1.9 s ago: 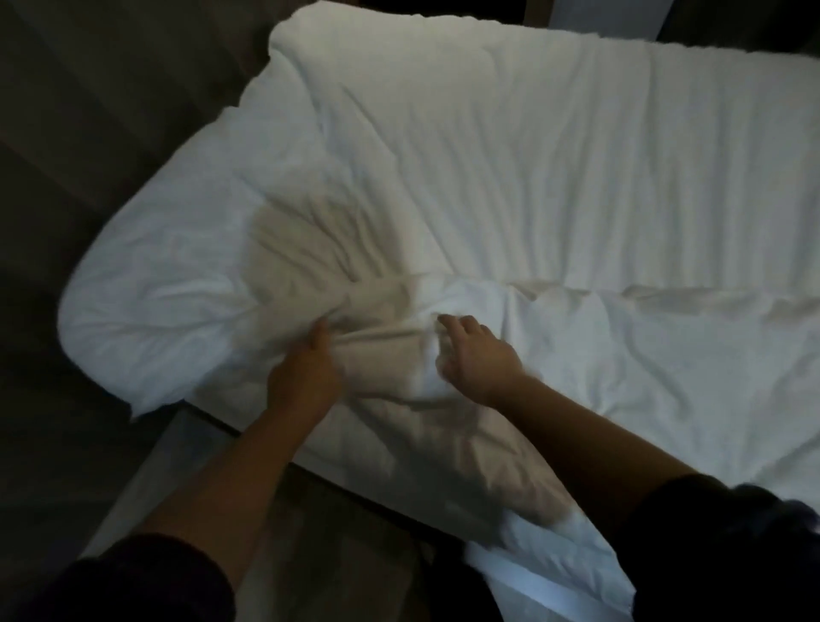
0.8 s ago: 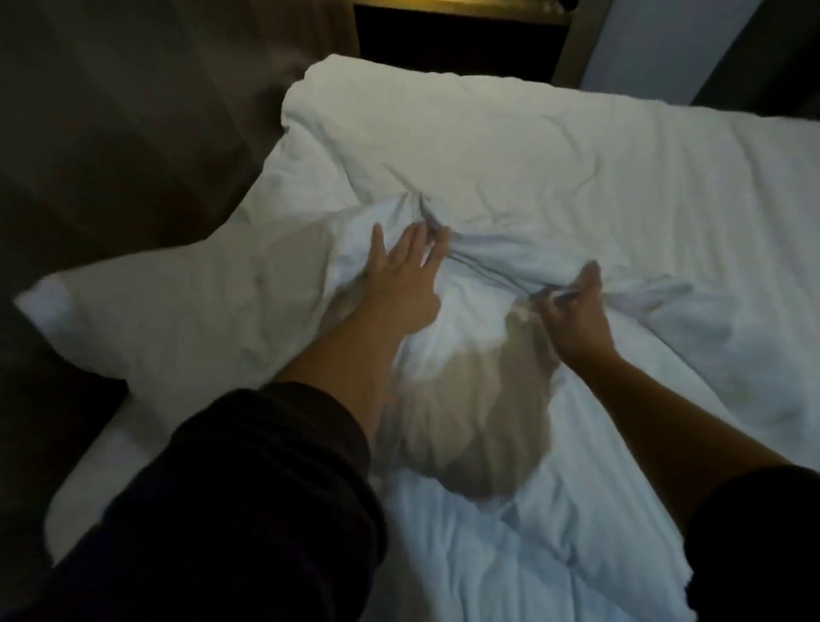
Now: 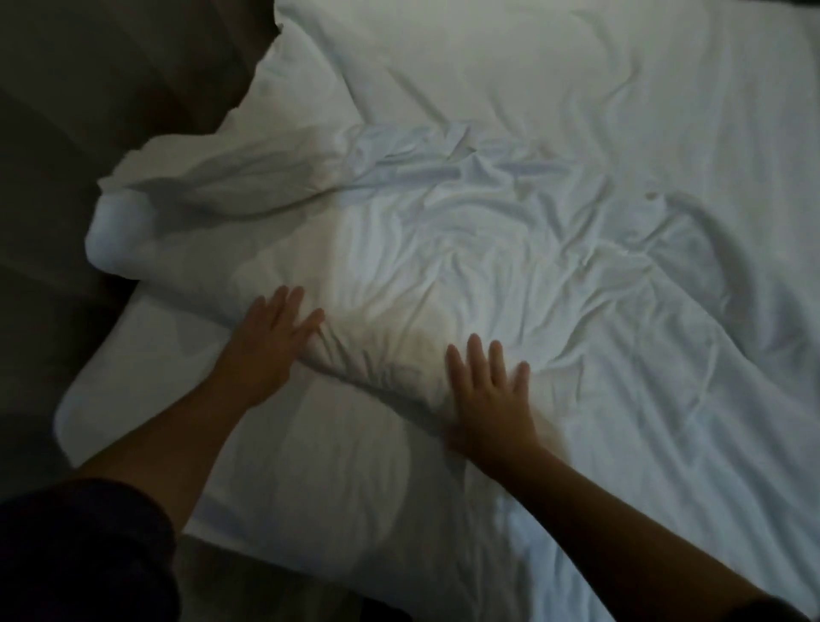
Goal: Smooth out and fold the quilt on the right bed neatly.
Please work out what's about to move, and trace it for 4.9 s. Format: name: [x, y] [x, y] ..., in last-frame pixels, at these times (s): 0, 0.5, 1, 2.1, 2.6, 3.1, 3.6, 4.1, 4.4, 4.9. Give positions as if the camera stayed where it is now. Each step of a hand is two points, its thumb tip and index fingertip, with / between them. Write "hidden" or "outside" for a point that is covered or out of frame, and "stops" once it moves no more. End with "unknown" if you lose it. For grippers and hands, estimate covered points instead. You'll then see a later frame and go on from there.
white quilt: [512, 244] [503, 233] [494, 247] [458, 273] [447, 257] [475, 267] [593, 297] [620, 274] [613, 272] [685, 288]
left hand: [271, 364]/[308, 313] [240, 313]/[259, 295] [105, 470]/[126, 445] [195, 262]/[198, 262] [283, 234]/[255, 204] [357, 265]/[348, 234] [717, 289]/[735, 271] [764, 238]/[761, 221] [750, 338]/[715, 294] outside
right hand: [441, 447]/[457, 358] [416, 347]/[415, 328] [320, 528]/[317, 483] [362, 308]/[377, 299] [374, 260]/[401, 225] [504, 263]/[505, 246] outside outside outside outside

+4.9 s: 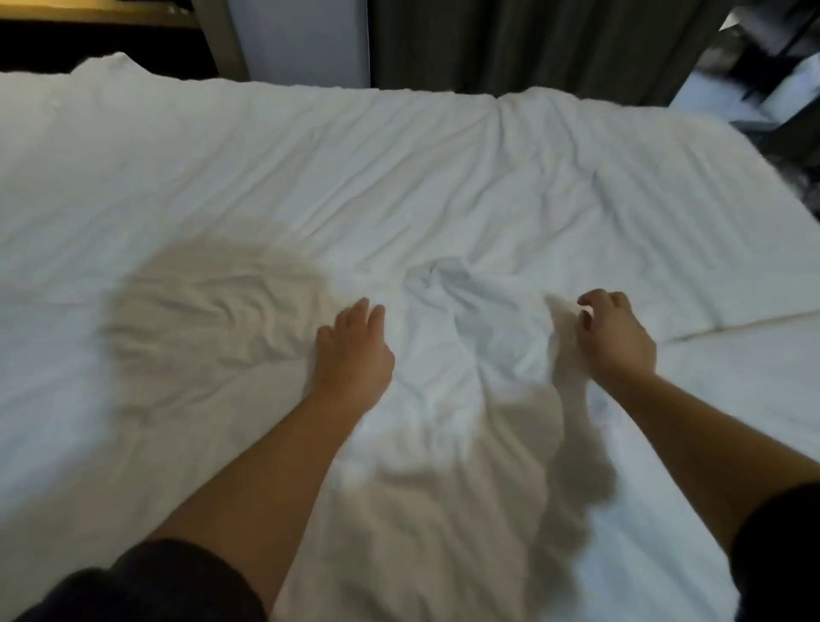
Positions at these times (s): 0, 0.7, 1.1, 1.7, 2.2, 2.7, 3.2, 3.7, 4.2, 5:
white quilt: [397, 321] [473, 314] [488, 301] [496, 293] [477, 297] [449, 335] [449, 335] [449, 335] [449, 335] outside
left hand: [375, 355]/[374, 320] [584, 309]/[574, 265] [667, 340]/[636, 298] [666, 329]/[641, 285] [666, 334]/[622, 298] [582, 469]/[555, 417] [396, 530]/[368, 473] [224, 584]/[200, 525] outside outside
right hand: [586, 313]/[585, 299] [797, 269]/[800, 257] outside outside [766, 315]/[772, 293] [710, 456]/[697, 410] [514, 539]/[517, 480] [346, 559]/[357, 493] [131, 572]/[159, 492] outside

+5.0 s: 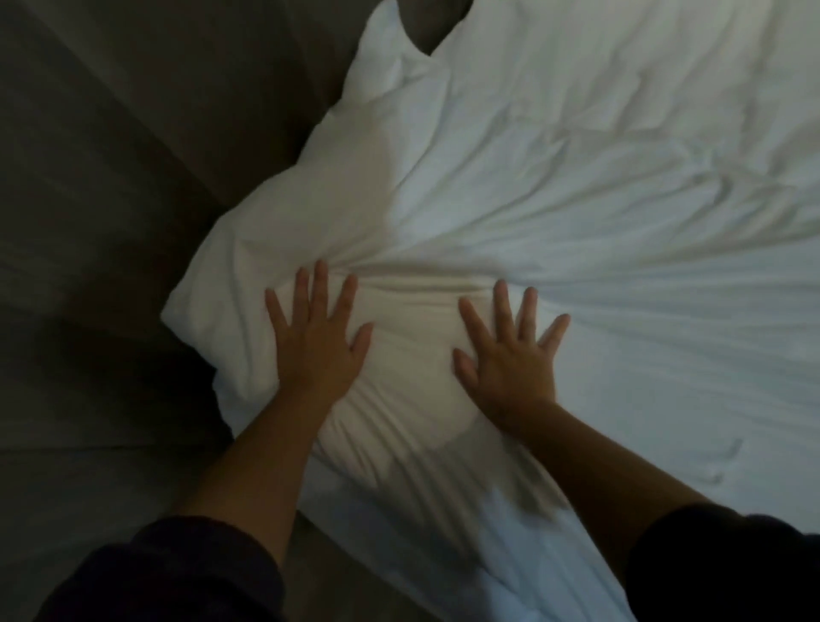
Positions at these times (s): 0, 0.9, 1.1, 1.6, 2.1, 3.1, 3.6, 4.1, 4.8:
white quilt: [551, 257] [476, 206] [464, 204] [433, 206] [462, 175] [642, 114] [665, 59] [658, 59] [678, 70]
left hand: [365, 326]/[346, 279] [182, 342]/[175, 342] [189, 313]/[211, 335] [150, 337]/[165, 349] [152, 315]/[137, 315] [574, 61]/[546, 36] outside outside outside
right hand: [455, 352]/[467, 306] [329, 271]/[353, 212] [330, 291]/[334, 227] [271, 244]/[266, 216] [297, 238]/[303, 190] [671, 66]/[689, 38] outside outside outside

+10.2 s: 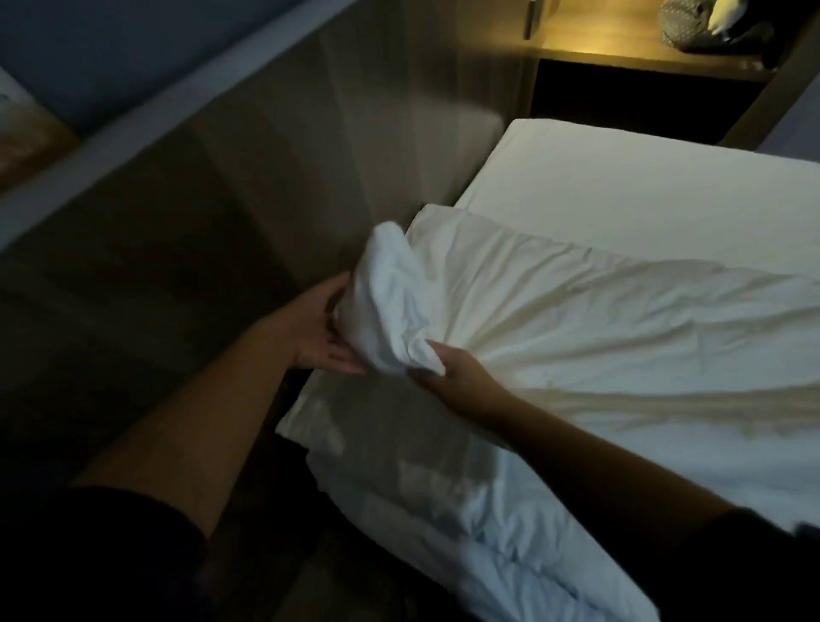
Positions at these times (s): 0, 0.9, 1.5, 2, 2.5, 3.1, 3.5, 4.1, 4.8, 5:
white quilt: [564, 372] [638, 423] [796, 496] [816, 496] outside outside outside outside outside outside
left hand: [372, 275]/[369, 311] [522, 499]/[504, 438] [620, 500]/[634, 472] [777, 571]/[763, 535] outside outside outside outside outside outside
right hand: [412, 370]/[408, 354] [730, 551]/[688, 475] outside outside outside outside outside outside outside outside

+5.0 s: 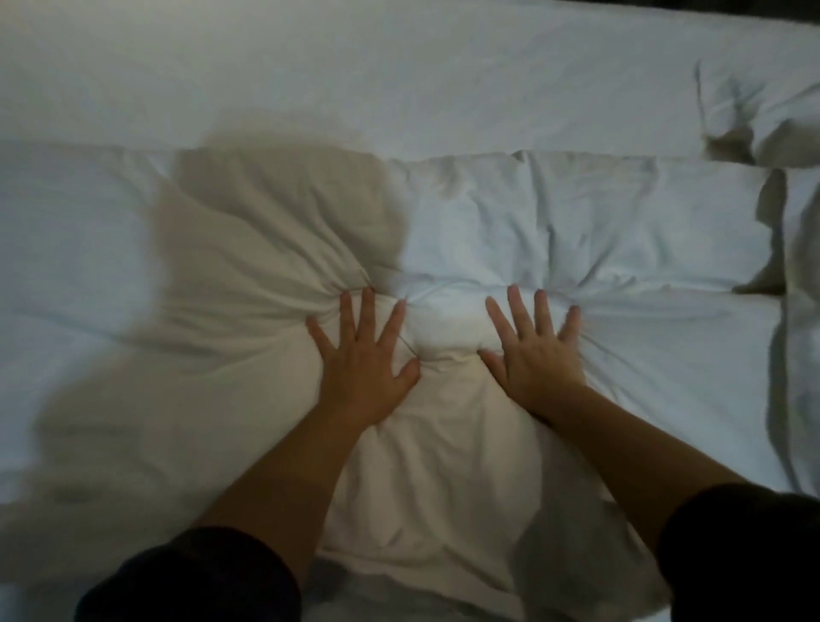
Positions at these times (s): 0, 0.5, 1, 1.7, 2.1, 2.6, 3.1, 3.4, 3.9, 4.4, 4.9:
white quilt: [423, 346] [482, 417] [488, 371] [390, 292] [355, 277] [347, 299] [400, 327] [485, 417] [563, 388] [599, 174] [753, 359]
left hand: [416, 362]/[396, 308] [400, 610]/[419, 541] [297, 69]/[295, 61] outside outside [253, 20]/outside [249, 57]/outside [307, 140]/[304, 170] [428, 388]/[411, 346] outside outside
right hand: [483, 352]/[497, 312] outside/[562, 500] [604, 136]/[620, 71] [354, 316]/[369, 266] [303, 303]/[320, 262] [419, 311]/[437, 267] [476, 343]/[484, 349] [766, 249]/[783, 230] [805, 218]/outside outside unknown

